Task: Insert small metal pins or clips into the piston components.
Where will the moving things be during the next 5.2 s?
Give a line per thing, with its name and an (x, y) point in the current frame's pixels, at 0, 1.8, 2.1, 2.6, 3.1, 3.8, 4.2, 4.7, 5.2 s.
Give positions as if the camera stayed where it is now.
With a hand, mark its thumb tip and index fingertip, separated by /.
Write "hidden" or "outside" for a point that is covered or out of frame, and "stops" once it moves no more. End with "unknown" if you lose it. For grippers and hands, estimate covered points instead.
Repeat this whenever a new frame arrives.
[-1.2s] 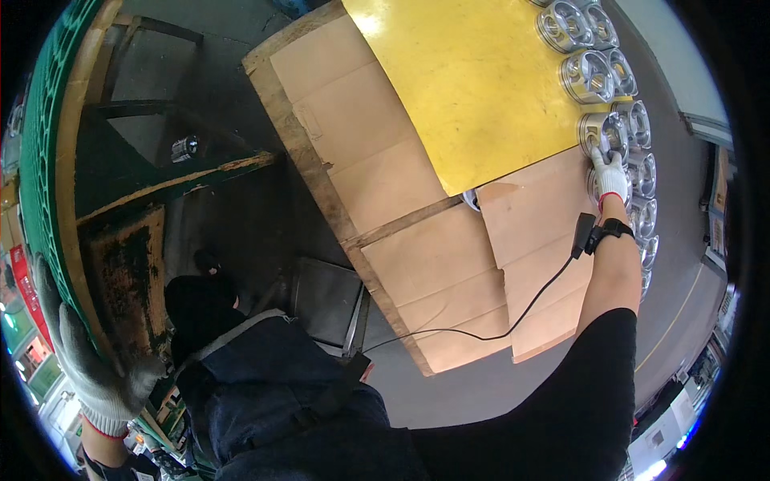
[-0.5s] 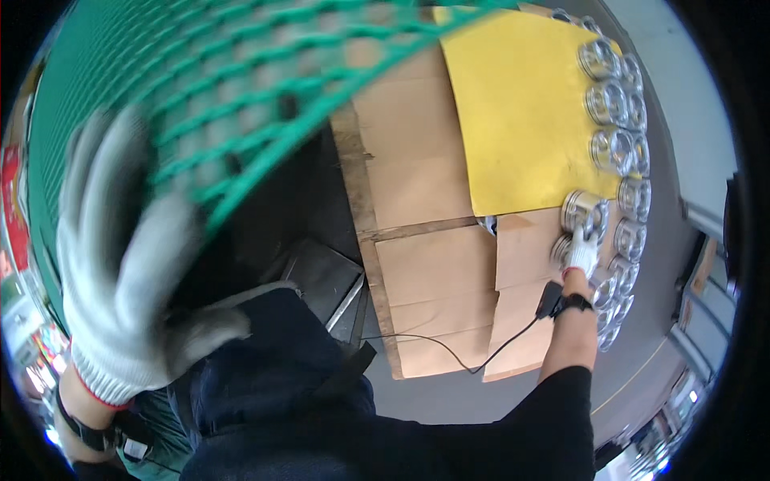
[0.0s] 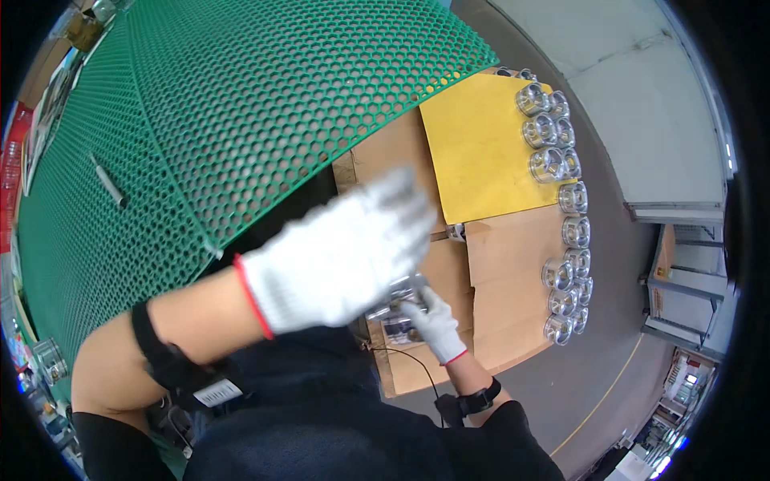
silver metal piston: (403, 326) (102, 359) (81, 374) (99, 326) (85, 357) (96, 371) (97, 389) (96, 364) (98, 354)
silver metal piston: (401, 295) (48, 255) stops
slim metal hand tool: (107, 180) (125, 127) hidden hidden hidden hidden (113, 360) (113, 368) (134, 365)
left hand: (385, 278)/(407, 241) (121, 380)/(104, 375) (85, 375)/(73, 370) (94, 335)/(78, 317) (77, 354)/(63, 343) (97, 370)/(85, 364) (103, 387)/(74, 371) (81, 348)/(64, 324) (67, 332)/(64, 306)
right hand: (401, 303)/(412, 292) (152, 129)/(132, 124) (182, 99)/(162, 79) (111, 277)/(110, 243) (107, 282)/(108, 249) (124, 308)/(134, 304) (106, 379)/(108, 372) (105, 387)/(107, 380) (125, 384)/(125, 376)

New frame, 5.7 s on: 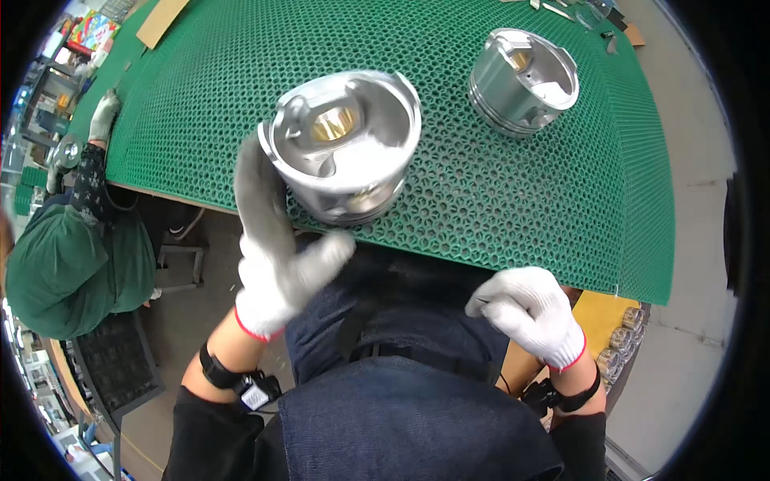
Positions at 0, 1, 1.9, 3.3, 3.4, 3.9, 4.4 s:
silver metal piston: (343, 147) (461, 224) (154, 96) hidden hidden hidden hidden
silver metal piston: (522, 82) (522, 82) (522, 82) (404, 165) (387, 165) (489, 228) (478, 204)
slim metal hand tool: (484, 301) (466, 220) hidden hidden hidden (497, 227) (473, 251)
left hand: (351, 227)/(253, 124) (454, 198)/(492, 151) (150, 111)/(125, 90) (368, 205)/(387, 176) (368, 175)/(365, 137) (485, 212)/(516, 167) (498, 154)/(507, 128)
right hand: (483, 310)/(474, 306) (487, 235)/(479, 233) (562, 217)/(568, 217) (575, 218)/(577, 214) (576, 217)/(579, 213) (527, 241)/(518, 240) (496, 260)/(521, 264)

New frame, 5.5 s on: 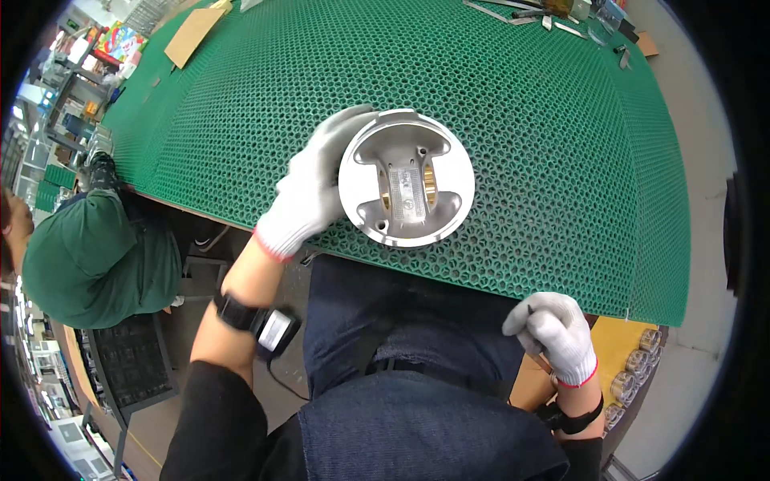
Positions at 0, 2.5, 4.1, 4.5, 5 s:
silver metal piston: hidden outside outside outside (529, 469)
slim metal hand tool: (532, 313) (588, 188) stops
right hand: (528, 321)/(510, 329) (535, 371)/(538, 369) (501, 461)/(499, 463) (520, 474)/outside (526, 463)/(523, 467)

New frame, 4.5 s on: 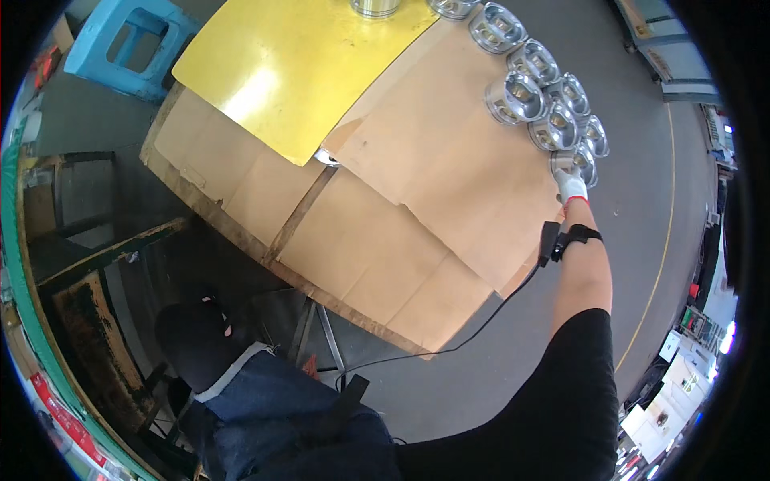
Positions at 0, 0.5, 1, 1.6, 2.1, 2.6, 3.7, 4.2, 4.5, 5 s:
silver metal piston: (574, 166) (543, 180) (510, 150) (518, 148) (502, 168) (448, 305) (119, 463) hidden outside outside
silver metal piston: (515, 99) (515, 99) (518, 100) (521, 99) (524, 125) (433, 248) (111, 455) (115, 468) stops
silver metal piston: (553, 126) (553, 126) (563, 124) (566, 133) (513, 167) (438, 214) (79, 437) (90, 442) stops
slim metal hand tool: (78, 410) (78, 410) (78, 410) (78, 410) (78, 410) (78, 410) (78, 410) (76, 409) (76, 423) (121, 465)
left hand: (149, 462)/(163, 448) (145, 458)/(159, 446) (147, 463)/(160, 451) outside/(174, 478) outside/(181, 473) (169, 467)/(171, 453) outside outside/(117, 476) outside (181, 470)/(175, 469)
right hand: (557, 168)/(575, 164) (533, 171)/(543, 166) (520, 142)/(536, 105) (528, 140)/(539, 115) (520, 158)/(535, 135) (450, 248)/(454, 222) (111, 447)/(98, 439) (79, 387)/(70, 383) (74, 404)/(71, 396) (114, 457)/(118, 442)

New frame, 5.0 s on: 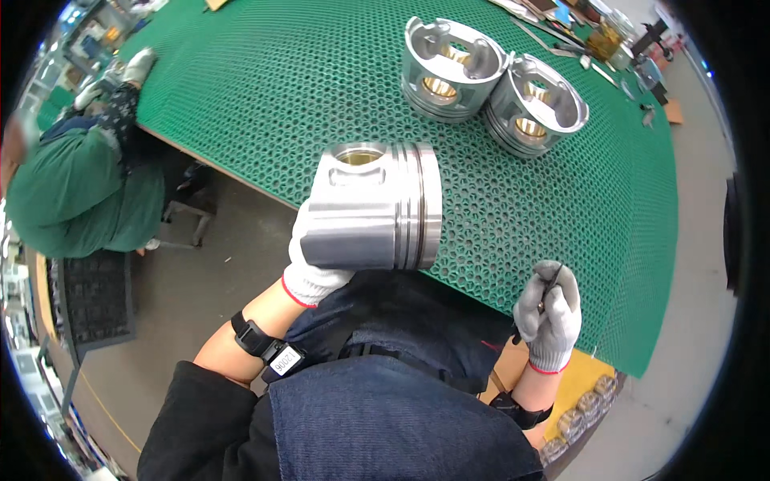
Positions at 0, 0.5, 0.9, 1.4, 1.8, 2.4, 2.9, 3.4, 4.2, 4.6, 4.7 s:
silver metal piston: (372, 206) (407, 180) (426, 190) (492, 269) (483, 243) (417, 160) (409, 170) (496, 269) (435, 192) (206, 58) (215, 49)
slim metal hand tool: (547, 289) (531, 308) (554, 305) (515, 271) (501, 270) (506, 306) (508, 329) (527, 257) (544, 270) hidden hidden
left hand: (371, 233)/(367, 208) (361, 212)/(377, 174) (405, 171)/(416, 115) (477, 255)/(514, 218) (506, 200)/(525, 181) (397, 121)/(397, 74) (346, 172)/(340, 112) (481, 248)/(526, 216) (429, 163)/(471, 121) (197, 74)/(182, 43) (221, 65)/(215, 19)
right hand: (558, 288)/(535, 263) (571, 277)/(554, 263) (573, 287)/(558, 255) (506, 285)/(508, 266) (500, 288)/(503, 270) (524, 331)/(512, 320) (505, 331)/(479, 343) (523, 270)/(503, 275) (543, 279)/(547, 278) stops

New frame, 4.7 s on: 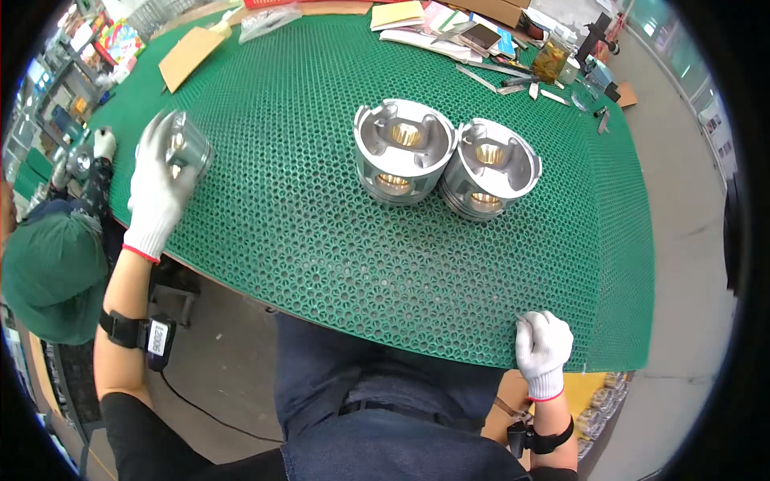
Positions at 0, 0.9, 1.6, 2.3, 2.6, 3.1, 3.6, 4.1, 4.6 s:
silver metal piston: (403, 150) (316, 276) (365, 272) (468, 350) (471, 333) (458, 315) (445, 303) (363, 242) (413, 298)
slim metal hand tool: hidden hidden hidden (497, 334) (482, 341) (468, 365) (455, 385) (478, 375) (502, 363)
left hand: (184, 163)/(172, 114) (297, 303)/(276, 277) (339, 281)/(350, 259) (448, 337)/(488, 306) (470, 310)/(483, 279) (481, 260)/(493, 243) (462, 252)/(491, 229) (353, 315)/(274, 210) (407, 275)/(439, 227)
right hand: (520, 322)/(523, 320) (533, 317)/(534, 315) (534, 321)/(535, 319) (498, 345)/(489, 343) (485, 347)/(488, 349) (516, 305)/(513, 301) (468, 389)/(487, 389) (441, 400)/(435, 397) (505, 360)/(477, 373)

